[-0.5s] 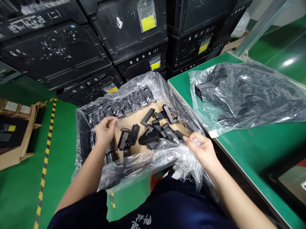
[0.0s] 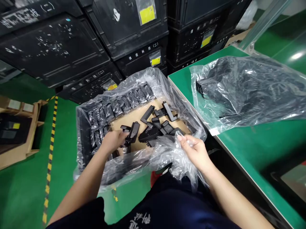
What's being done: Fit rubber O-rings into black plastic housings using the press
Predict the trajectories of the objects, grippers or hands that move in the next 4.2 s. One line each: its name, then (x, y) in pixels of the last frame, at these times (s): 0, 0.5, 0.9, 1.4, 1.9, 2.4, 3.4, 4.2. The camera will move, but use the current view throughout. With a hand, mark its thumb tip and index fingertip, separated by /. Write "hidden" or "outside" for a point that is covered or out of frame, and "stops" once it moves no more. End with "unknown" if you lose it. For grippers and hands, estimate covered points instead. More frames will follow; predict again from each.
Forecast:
bunch of clear plastic bags: (176, 159) (174, 167) (173, 171) (173, 149) (179, 148) (187, 151) (186, 150) (188, 152)
black plastic housing: hidden (129, 144) (155, 136) (164, 123) (174, 121) (183, 122) (183, 127) (183, 133)
left hand: (131, 135)/(127, 141) (131, 135)/(130, 134) (151, 132)/(150, 133) (150, 132)/(147, 128) (150, 130)/(149, 126) (157, 100)/(155, 93) (169, 74)/(169, 75) (187, 125)/(189, 128)
right hand: (176, 138)/(183, 149) (174, 150)/(184, 157) (162, 148)/(168, 155) (170, 127)/(178, 139) (182, 123)/(187, 135) (191, 131)/(194, 142) (196, 135)/(199, 144) (199, 139)/(200, 145)

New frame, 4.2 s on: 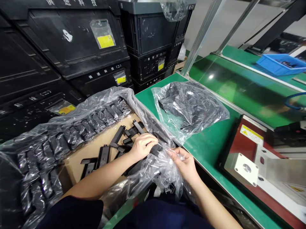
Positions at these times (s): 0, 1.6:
bunch of clear plastic bags: (163, 169) (175, 183)
black plastic housing: (156, 149) (153, 139)
left hand: (157, 141)/(160, 143) (133, 108)/(132, 109)
right hand: (169, 152)/(171, 158) (185, 169)/(193, 172)

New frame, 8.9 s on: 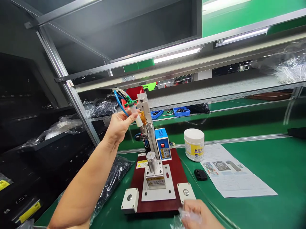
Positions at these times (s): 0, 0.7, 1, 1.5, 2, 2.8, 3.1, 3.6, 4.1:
bunch of clear plastic bags: (184, 220) (145, 153) (143, 152) stops
right hand: (180, 216)/(185, 215) (139, 131)/(141, 130) stops

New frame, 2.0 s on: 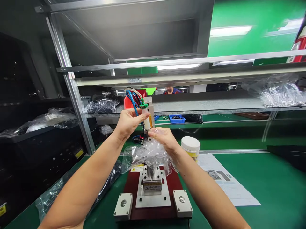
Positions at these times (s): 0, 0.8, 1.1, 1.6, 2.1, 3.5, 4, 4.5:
bunch of clear plastic bags: (149, 156) (149, 156) (149, 156) (149, 157) (148, 156) (149, 155) (148, 155) (168, 141)
right hand: (148, 133)/(148, 133) (148, 132)/(148, 133) (149, 133)/(148, 133) (148, 133)/(148, 133) (149, 133)/(148, 133) (149, 133)/(148, 133) (148, 133)/(148, 133) (158, 118)/(156, 116)

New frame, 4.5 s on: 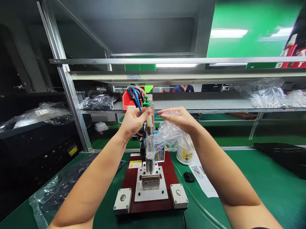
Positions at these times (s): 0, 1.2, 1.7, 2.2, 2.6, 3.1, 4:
bunch of clear plastic bags: (170, 138) (197, 168) (195, 171) (197, 177) (209, 204) (208, 210) (192, 212)
left hand: (155, 111)/(153, 112) (151, 108)/(150, 110) (156, 110)/(150, 109) (156, 111)/(152, 110) (153, 111)/(151, 110) (153, 112)/(150, 109) (155, 216)/(158, 213)
right hand: (160, 116)/(157, 114) (180, 148)/(169, 134) (180, 154)/(169, 140) (181, 158)/(171, 144) (191, 175)/(180, 157) (194, 183)/(185, 164) (199, 181)/(197, 176)

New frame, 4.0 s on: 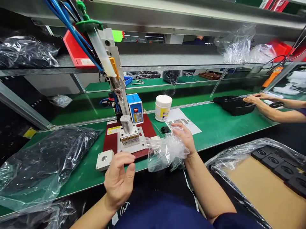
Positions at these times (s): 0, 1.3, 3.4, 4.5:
bunch of clear plastic bags: (166, 151) (161, 171) (151, 178) (157, 192)
right hand: (173, 129)/(172, 126) (164, 152)/(168, 163) (168, 176)/(162, 173) (166, 194)/(160, 192)

